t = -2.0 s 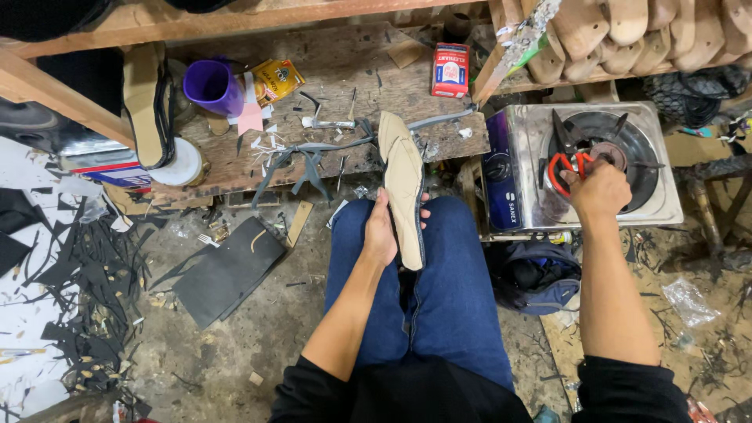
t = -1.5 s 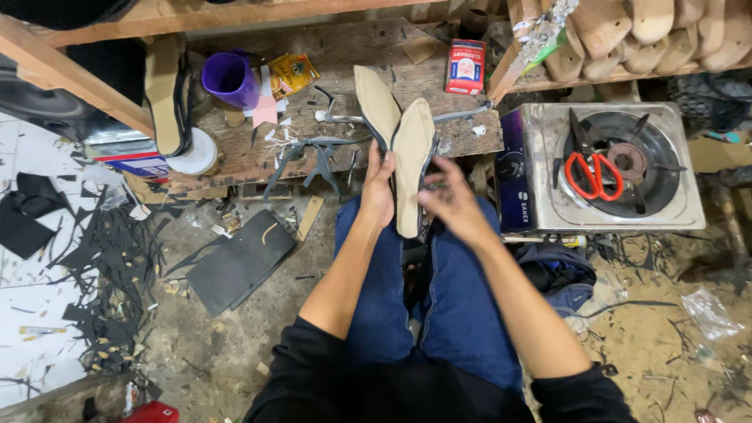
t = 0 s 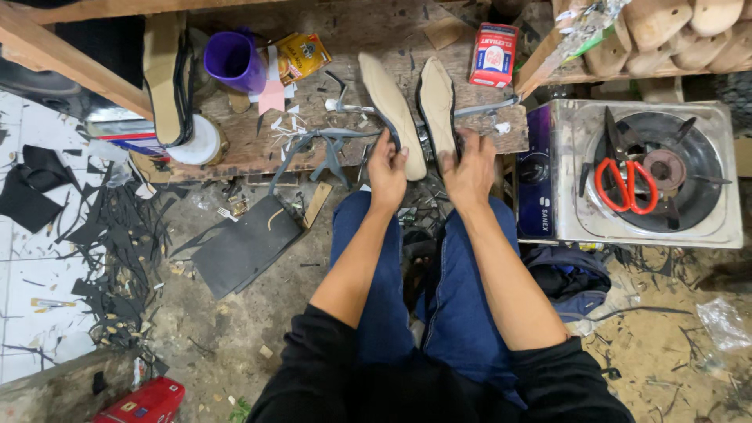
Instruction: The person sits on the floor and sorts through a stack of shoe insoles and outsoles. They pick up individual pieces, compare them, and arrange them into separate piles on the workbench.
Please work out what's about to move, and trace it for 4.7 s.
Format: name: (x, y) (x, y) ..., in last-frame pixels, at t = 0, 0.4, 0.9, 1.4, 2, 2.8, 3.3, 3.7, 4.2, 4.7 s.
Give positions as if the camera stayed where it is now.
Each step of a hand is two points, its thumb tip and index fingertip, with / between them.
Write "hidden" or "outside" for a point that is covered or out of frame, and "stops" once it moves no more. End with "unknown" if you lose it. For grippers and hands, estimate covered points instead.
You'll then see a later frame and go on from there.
small red Elephant tin: (492, 55) (492, 55) (492, 55) (492, 55) (496, 54) (498, 48) (469, 111) (457, 115) (467, 77) (481, 89)
beige black-edged insole: (394, 115) (401, 108) (411, 106) (410, 105) (418, 101) stops
beige black-edged insole: (437, 112) (447, 103) (467, 87) (474, 94) (609, 46) stops
left hand: (409, 147)/(391, 119) (424, 155)/(400, 119) (434, 160)/(412, 125) (433, 160)/(411, 125) (491, 90)/(494, 11) (501, 84)/(493, 13) (460, 143)/(470, 77) (450, 123)/(459, 78) (465, 77)/(459, 44) (467, 77)/(473, 72)
right hand: (448, 153)/(462, 129) (451, 147)/(462, 123) (451, 141)/(460, 128) (458, 137)/(465, 127) (476, 121)/(490, 111) (491, 111)/(497, 105) (463, 122)/(481, 98) (457, 129)/(472, 100) (499, 122)/(500, 108) (478, 123)/(493, 104)

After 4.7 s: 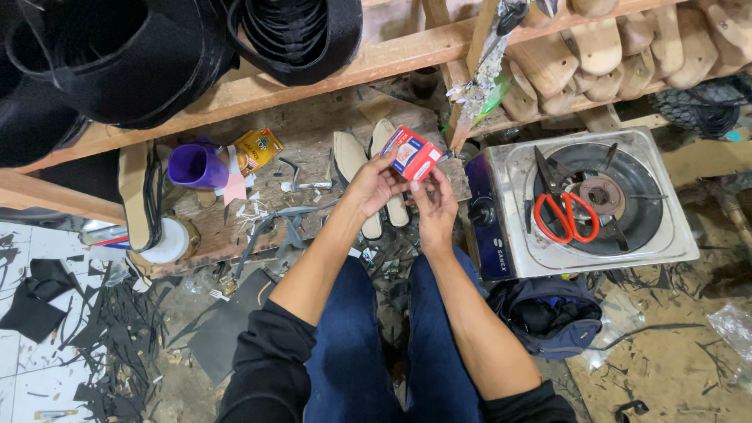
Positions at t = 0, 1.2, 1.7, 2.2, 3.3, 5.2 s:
small red Elephant tin: (411, 154) (414, 170) (421, 182) (413, 110) (442, 98) (442, 94)
left hand: (395, 147)/(404, 140) (426, 190)/(390, 135) (405, 196)/(432, 159) (414, 121)/(397, 96) (447, 94)/(444, 77) (372, 251)/(377, 239)
right hand: (414, 184)/(427, 164) (407, 195)/(432, 172) (414, 197)/(429, 168) (437, 184)/(446, 168) (433, 190)/(434, 176) unknown

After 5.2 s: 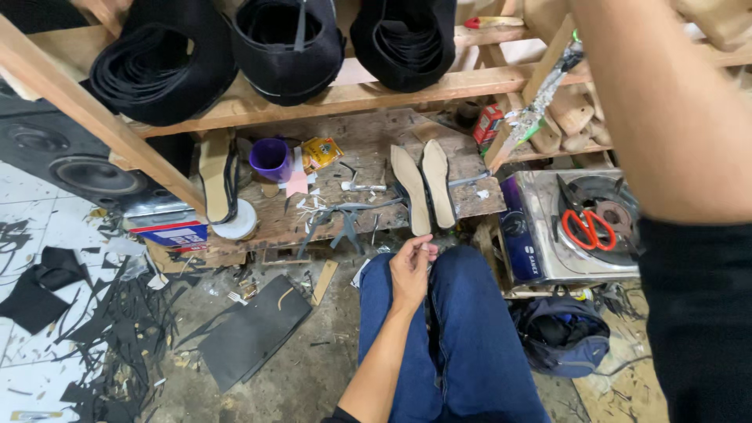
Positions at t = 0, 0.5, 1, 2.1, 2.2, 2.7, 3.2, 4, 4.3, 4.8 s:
stack of beige insoles: hidden hidden hidden (371, 214) (373, 215) (345, 222) (319, 248) (363, 213) (371, 214) (371, 211)
beige black-edged insole: hidden hidden hidden hidden hidden (392, 169) (328, 187) stops
beige black-edged insole: hidden hidden hidden hidden hidden hidden hidden hidden (397, 188) (468, 167)
left hand: (425, 246)/(430, 236) (419, 245)/(424, 237) (415, 253)/(416, 231) (382, 229)/(386, 220) (381, 230)/(384, 221) (339, 238)/(359, 218) (314, 260)/(333, 237) (373, 222)/(362, 209) (379, 222)/(378, 208) (376, 221)/(377, 210)

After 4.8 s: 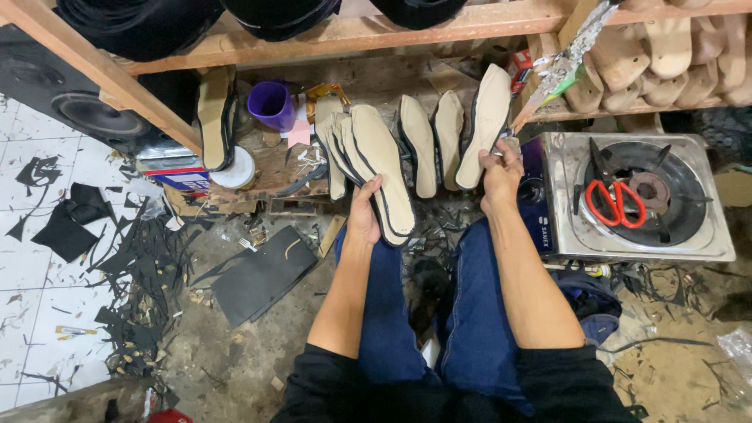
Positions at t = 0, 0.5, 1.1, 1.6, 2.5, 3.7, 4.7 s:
small red Elephant tin: (519, 71) (519, 71) (519, 71) (519, 71) (519, 79) (511, 76) (392, 262)
stack of beige insoles: (372, 168) (374, 168) (367, 171) (367, 170) (535, 197) (533, 203) (558, 195)
beige black-edged insole: (485, 123) (461, 136) (450, 136) stops
left hand: (377, 179)/(380, 167) (377, 178)/(380, 168) (368, 181)/(374, 174) (374, 184)/(375, 175) (523, 79)/(520, 67) (513, 87)/(511, 65) (381, 270)/(377, 250)
right hand: (478, 147)/(491, 132) (461, 150)/(472, 134) (464, 142)/(486, 118) (470, 121)/(474, 109) (488, 225)/(500, 220) (484, 225)/(497, 218) (512, 223)/(529, 210)

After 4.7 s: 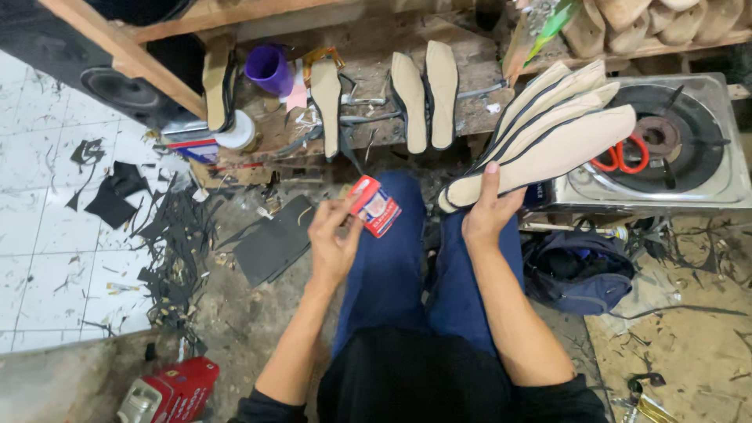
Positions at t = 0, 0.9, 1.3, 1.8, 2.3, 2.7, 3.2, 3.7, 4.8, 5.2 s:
small red Elephant tin: (372, 206) (325, 237) (299, 205) hidden hidden hidden hidden hidden hidden hidden
stack of beige insoles: (541, 135) (540, 107) (523, 111) (514, 114) (518, 127) (515, 116) (468, 105) (388, 91) (270, 121) (289, 115)
beige black-edged insole: hidden hidden hidden hidden hidden hidden hidden hidden (308, 64) (286, 92)
left hand: (361, 213)/(356, 193) (330, 235)/(300, 227) (305, 195)/(278, 192) (319, 134)/(304, 130) (320, 116)/(306, 112) (312, 157)/(296, 153) (364, 184)/(365, 168) (389, 134)/(396, 116) (298, 146)/(296, 135) (317, 138)/(314, 126)
right hand: (493, 166)/(513, 153) (484, 154)/(511, 134) (480, 162)/(505, 144) (480, 157)/(494, 142) (486, 169)/(499, 149) (475, 160)/(489, 146) (442, 143)/(457, 127) (392, 119)/(400, 109) (353, 112)/(359, 106) (346, 110)/(345, 104)

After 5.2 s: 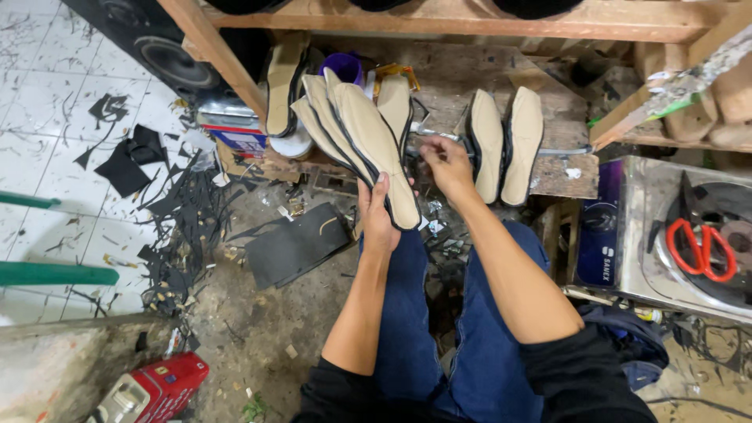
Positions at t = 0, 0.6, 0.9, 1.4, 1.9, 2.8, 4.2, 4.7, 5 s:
stack of beige insoles: (360, 143) (449, 137) (453, 131) (445, 121) (432, 128) (425, 131) (367, 134) (343, 138) (366, 132)
beige black-edged insole: hidden (483, 142) (512, 135) (518, 122) (531, 124) (564, 134) (501, 131) (437, 135) (443, 134)
left hand: (385, 175)/(383, 159) (457, 167)/(463, 148) (462, 169)/(463, 147) (453, 170)/(453, 148) (442, 170)/(438, 148) (433, 172)/(430, 149) (382, 183)/(376, 162) (356, 188)/(355, 171) (381, 185)/(375, 163)
right hand: (419, 148)/(417, 139) (487, 186)/(489, 168) (513, 174)/(513, 156) (510, 177)/(510, 150) (530, 173)/(537, 159) (557, 174)/(562, 159) (503, 170)/(509, 153) (440, 162)/(447, 142) (453, 162)/(452, 143)

